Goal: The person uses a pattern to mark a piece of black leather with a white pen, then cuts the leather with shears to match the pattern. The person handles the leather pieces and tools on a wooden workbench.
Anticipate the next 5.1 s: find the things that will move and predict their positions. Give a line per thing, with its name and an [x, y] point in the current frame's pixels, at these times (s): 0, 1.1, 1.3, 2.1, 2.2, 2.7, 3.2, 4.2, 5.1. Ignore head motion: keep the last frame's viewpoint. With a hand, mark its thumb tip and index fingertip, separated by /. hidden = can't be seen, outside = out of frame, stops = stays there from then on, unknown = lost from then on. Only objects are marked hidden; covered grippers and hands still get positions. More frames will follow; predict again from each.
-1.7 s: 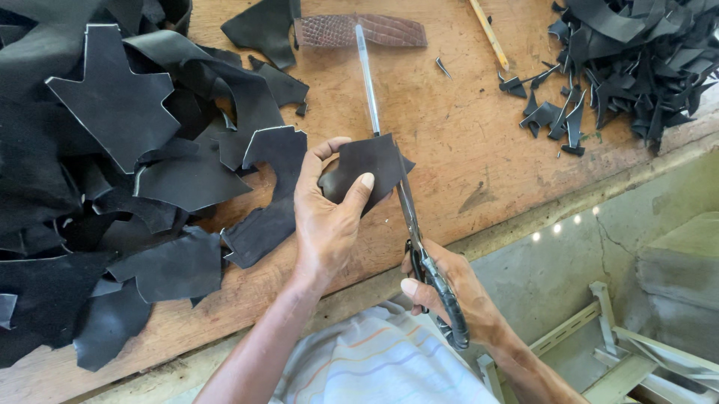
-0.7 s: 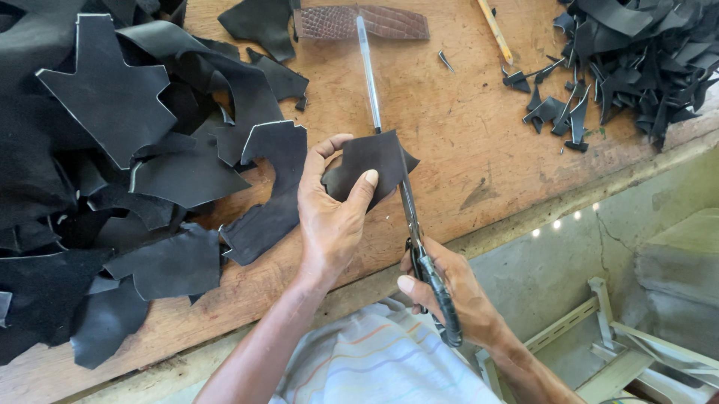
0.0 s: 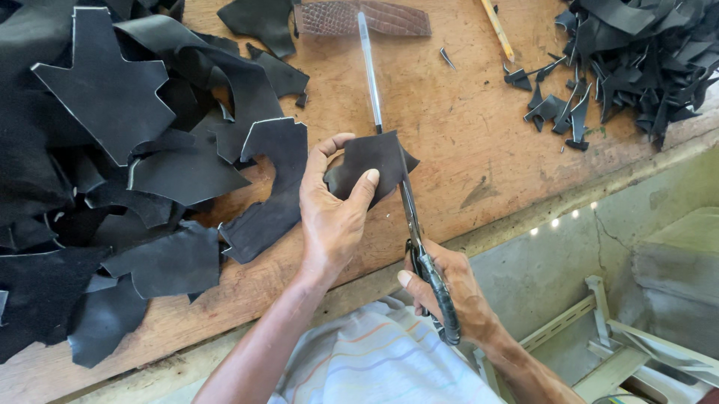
black-handled metal shears: [417, 245] [415, 244] [420, 242] [419, 240] [419, 240] [486, 184] [443, 141] [424, 137] [462, 133]
small black leather piece with rounded tab: [368, 165] [367, 165] [371, 169] [375, 173] [375, 173] [361, 140] [354, 190] stops
curved black leather piece with white edge marks: [279, 185] [279, 185] [279, 185] [279, 185] [279, 185] [279, 185] [279, 185] [295, 167] [283, 174]
left hand: [376, 172]/[353, 139] [377, 174]/[355, 135] [383, 179]/[363, 135] [388, 183]/[368, 140] [388, 182]/[368, 140] [370, 165]/[365, 129] [325, 169]/[337, 142] [303, 230]/[304, 203] [285, 231]/[259, 200]
right hand: [403, 276]/[410, 277] [401, 277]/[412, 282] [404, 273]/[414, 278] [404, 267]/[409, 273] [404, 266]/[410, 273] [451, 223]/[466, 211] [414, 185]/[434, 171] [405, 173]/[423, 165] [435, 172]/[439, 164]

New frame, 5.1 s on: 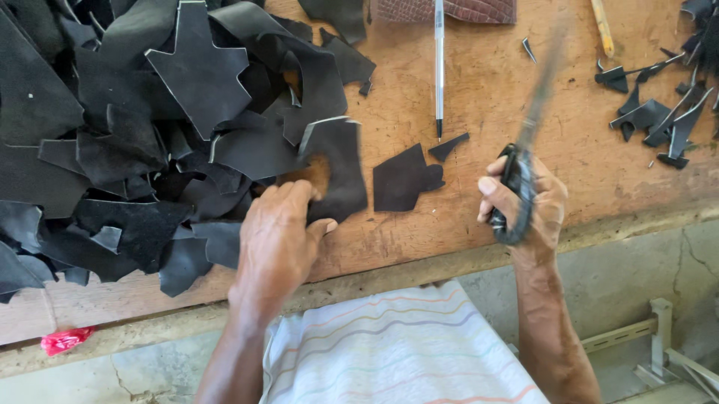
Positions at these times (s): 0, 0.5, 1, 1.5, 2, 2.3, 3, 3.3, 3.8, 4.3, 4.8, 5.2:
black-handled metal shears: [525, 148] [462, 223] [430, 211] [437, 211] [470, 219] [465, 242] [435, 240] [431, 238] stops
curved black leather piece with white edge marks: [339, 168] [314, 103] [342, 121] [363, 132] [354, 111] [347, 86] [347, 77] [337, 74] [336, 74] [336, 77] [340, 73] [343, 75]
left hand: [334, 221]/[315, 192] [344, 146]/[331, 141] [375, 133]/[357, 142] [398, 146]/[385, 159] [402, 141]/[389, 131] [398, 130]/[384, 106] [396, 128]/[379, 106] [389, 128]/[369, 109] [390, 128]/[372, 103] [387, 132]/[370, 105] [390, 131]/[376, 103] [392, 129]/[378, 106]
right hand: [488, 184]/[493, 176] [440, 264]/[442, 249] [399, 248]/[407, 239] [405, 239]/[412, 226] [425, 249]/[434, 247] [435, 276]/[444, 266] [405, 279]/[422, 272] [400, 275]/[418, 268] [398, 276]/[417, 268] [405, 266]/[417, 272] stops

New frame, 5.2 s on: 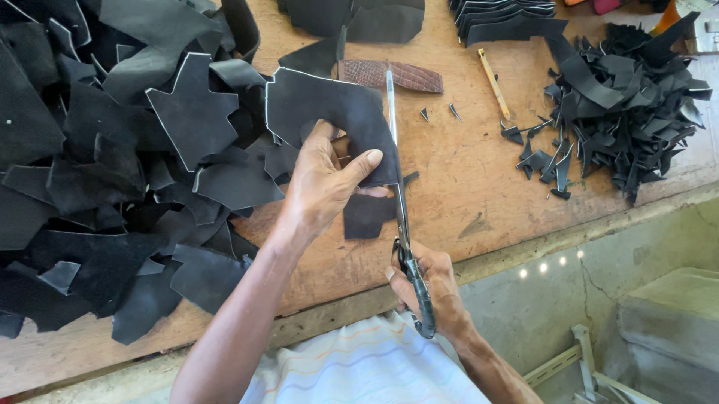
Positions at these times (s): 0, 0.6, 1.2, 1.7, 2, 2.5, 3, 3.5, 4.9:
black-handled metal shears: [404, 244] [402, 225] [400, 228] [399, 229] [400, 231] [400, 228] [394, 218] stops
left hand: [377, 148]/[364, 134] [377, 140]/[366, 123] [374, 150]/[359, 142] [372, 149]/[362, 137] [373, 148]/[364, 133] [370, 142]/[363, 129] [368, 144]/[342, 154] [369, 147]/[358, 140] [372, 143]/[339, 165]
right hand: [390, 271]/[396, 275] [382, 254]/[395, 259] [382, 259]/[388, 259] [384, 260]/[394, 265] [384, 260]/[393, 266] [385, 269]/[388, 258] [379, 255]/[384, 251] [379, 252]/[386, 253] [376, 253]/[382, 246]

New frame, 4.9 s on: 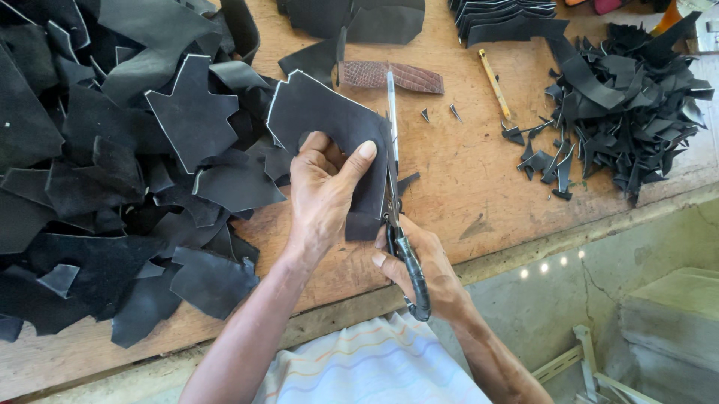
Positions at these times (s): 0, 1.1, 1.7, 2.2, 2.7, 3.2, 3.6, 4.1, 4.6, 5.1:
black-handled metal shears: [395, 222] [396, 222] [396, 220] [400, 220] [407, 212] [403, 210] [402, 210] [415, 220] [418, 228] [419, 229]
curved black leather piece with white edge marks: [337, 123] [336, 128] [338, 132] [338, 132] [360, 147] [356, 147] [354, 147] [377, 182] [386, 200] [388, 207]
left hand: [373, 146]/[339, 167] [368, 147]/[363, 154] [368, 150]/[361, 165] [363, 151]/[361, 157] [381, 162]/[372, 166] [376, 160]/[368, 163] [374, 162]/[370, 164] [370, 196]/[345, 182] [372, 180]/[372, 170] [388, 183]/[383, 173]
right hand: [377, 256]/[382, 249] [381, 259]/[389, 257] [383, 253]/[390, 252] [389, 256]/[395, 254] [382, 249]/[378, 205] [382, 244]/[384, 227] [386, 248]/[391, 234] [399, 264]/[390, 235] [385, 257]/[388, 235] [392, 253]/[393, 232]

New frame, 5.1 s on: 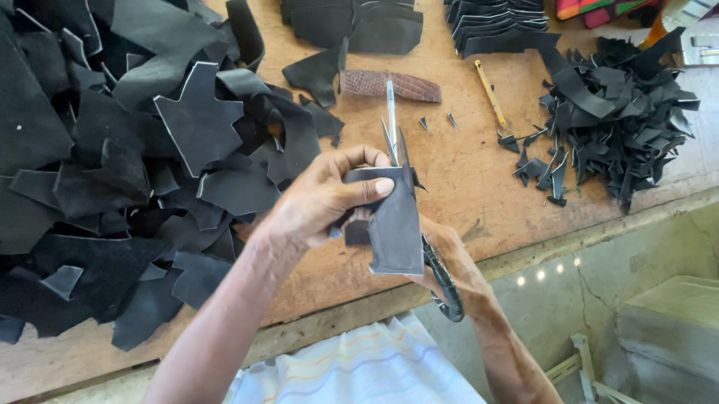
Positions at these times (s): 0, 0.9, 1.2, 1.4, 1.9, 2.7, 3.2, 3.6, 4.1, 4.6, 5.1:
black-handled metal shears: [420, 230] [424, 230] [424, 230] [425, 231] [432, 220] [440, 185] [439, 181] [417, 183] [419, 178] [451, 186] [470, 180]
curved black leather piece with white edge marks: [391, 208] [396, 205] [394, 206] [394, 206] [399, 221] [339, 244] [338, 241] [339, 242] [317, 234] [330, 203] [334, 247]
left hand: [391, 184]/[386, 175] [389, 175]/[393, 171] [390, 176]/[396, 171] [393, 176]/[398, 172] [384, 198]/[389, 191] [326, 225]/[325, 207] [311, 243]/[311, 209] [318, 262]/[311, 215] [344, 267]/[321, 234] [341, 251]/[340, 225] [329, 196]/[330, 170]
right hand: [394, 253]/[395, 233] [391, 251]/[392, 242] [398, 256]/[397, 244] [400, 252]/[399, 244] [421, 241]/[424, 245] [418, 217]/[436, 215] [418, 211]/[432, 208] [400, 219]/[419, 202] [405, 209]/[421, 194] [430, 208]/[442, 192] [440, 202]/[451, 190]

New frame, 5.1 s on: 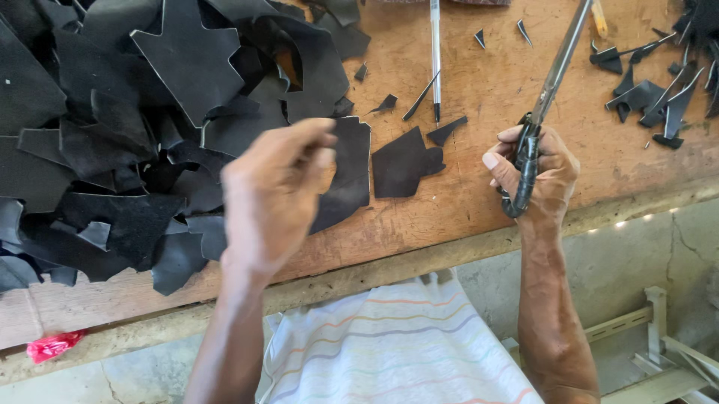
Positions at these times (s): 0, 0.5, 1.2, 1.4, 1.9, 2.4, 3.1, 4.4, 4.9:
black-handled metal shears: [535, 123] [567, 149] [440, 225] stops
small black leather piece with rounded tab: [402, 164] [425, 163] [403, 98] stops
left hand: [329, 156]/[328, 122] [417, 167]/[412, 141] [407, 125]/[397, 88] [403, 127]/[393, 90] [406, 125]/[397, 86] [405, 125]/[396, 85] [401, 119]/[397, 88] stops
right hand: [488, 154]/[506, 137] [517, 183]/[518, 180] [416, 272]/[424, 254] [408, 267]/[419, 253] [409, 263]/[422, 252] [408, 256]/[424, 254] [410, 255]/[421, 257] [419, 250]/[427, 258] [420, 250]/[427, 259]

